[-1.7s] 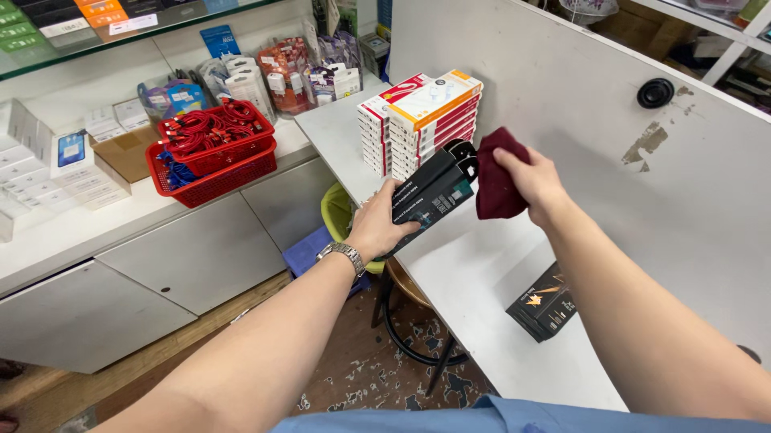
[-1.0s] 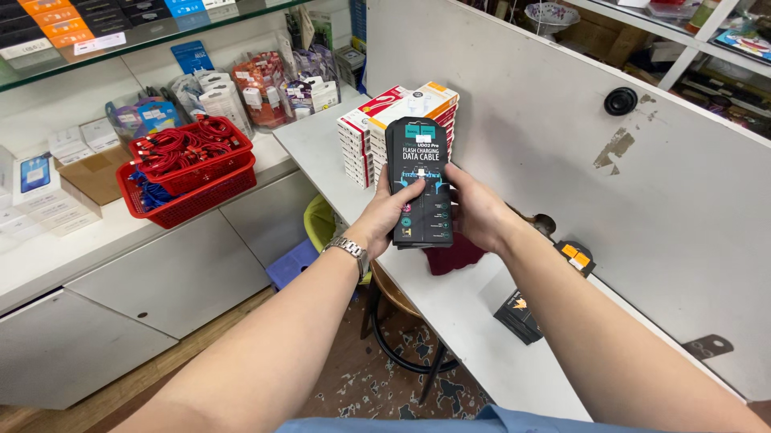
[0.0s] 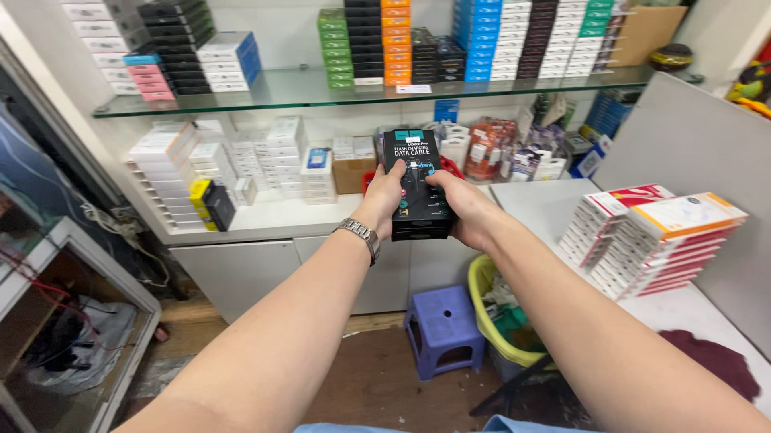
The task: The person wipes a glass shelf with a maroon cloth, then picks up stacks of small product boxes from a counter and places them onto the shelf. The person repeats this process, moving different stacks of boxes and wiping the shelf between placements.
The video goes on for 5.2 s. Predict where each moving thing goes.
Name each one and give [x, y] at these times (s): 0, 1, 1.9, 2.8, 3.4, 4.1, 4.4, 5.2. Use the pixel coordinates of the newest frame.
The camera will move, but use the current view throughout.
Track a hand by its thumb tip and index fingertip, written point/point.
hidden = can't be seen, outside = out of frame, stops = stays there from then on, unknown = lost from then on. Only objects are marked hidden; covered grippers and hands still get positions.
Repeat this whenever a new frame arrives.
stack of black and teal data cable boxes: [416, 183] [276, 65] [261, 43] [265, 51] [257, 35] [256, 46] [256, 46] hidden
left hand: [401, 161]/[399, 161] [264, 68]/[280, 80] [262, 73]/[268, 81] [268, 75]/[274, 86] [273, 68]/[280, 77] [351, 100]/[359, 107] [412, 129]/[419, 136] [694, 315]/[704, 329]
right hand: [429, 178]/[416, 187] [293, 70]/[283, 81] [282, 56]/[279, 64] [284, 70]/[285, 78] [284, 63]/[290, 66] [361, 103]/[359, 107] [421, 132]/[418, 137] [724, 340]/[710, 334]

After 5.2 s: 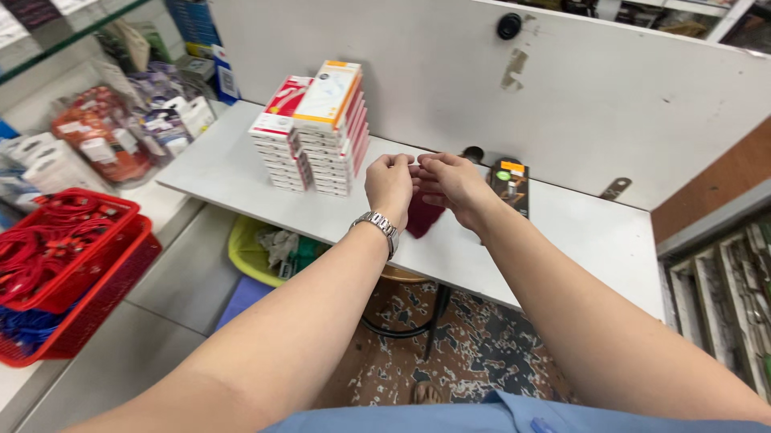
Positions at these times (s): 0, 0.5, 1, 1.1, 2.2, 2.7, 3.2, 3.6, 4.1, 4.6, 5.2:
maroon cloth: [423, 215] [423, 215] [423, 215] [423, 215] [440, 101] [463, 130] [478, 149] [472, 203] [472, 203] [472, 203] hidden
stack of black and orange cable boxes: [508, 192] [508, 192] [503, 188] [496, 179] [411, 129] [407, 99] [439, 114] [427, 120] [283, 164] [32, 288] outside
left hand: [402, 157]/[413, 161] [487, 190]/[484, 210] [478, 194]/[480, 199] [470, 184]/[471, 192] [416, 124]/[405, 133] [418, 97]/[393, 105] [437, 112]/[419, 118] [411, 105]/[408, 118] [247, 148]/[279, 159] outside/[67, 253] outside
right hand: [428, 161]/[418, 162] [540, 192]/[537, 199] [518, 193]/[512, 199] [511, 184]/[502, 191] [445, 136]/[443, 110] [481, 146]/[479, 120] [480, 145]/[474, 124] [444, 115]/[420, 132] [289, 135]/[276, 153] [29, 247]/[27, 274] outside

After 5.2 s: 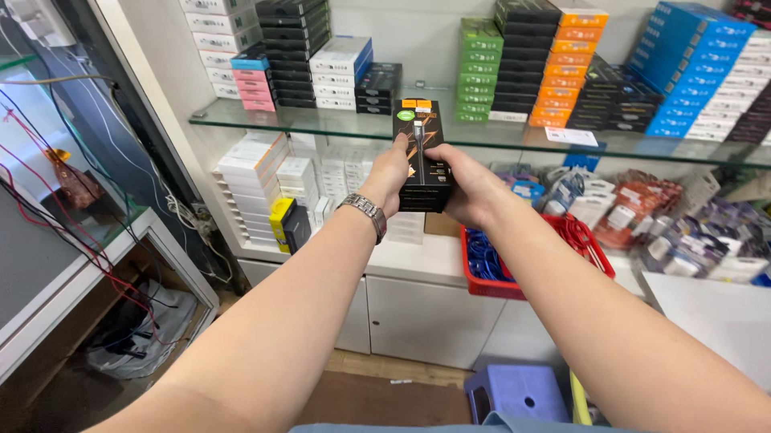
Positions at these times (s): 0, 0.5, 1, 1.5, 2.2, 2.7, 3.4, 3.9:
stack of black and orange cable boxes: [420, 154] [412, 87] [380, 61] [372, 59] stops
left hand: [400, 133]/[418, 150] [369, 81]/[379, 92] [372, 78]/[378, 96] [364, 67]/[376, 90] [365, 72]/[378, 101] [364, 66]/[383, 105] [365, 58]/[387, 101] [400, 75]/[418, 111]
right hand: [430, 152]/[415, 157] [420, 83]/[409, 87] [385, 56]/[384, 62] [380, 62]/[375, 68] [413, 53]/[416, 78] [411, 48]/[383, 66] [403, 46]/[381, 63] [429, 71]/[417, 86]

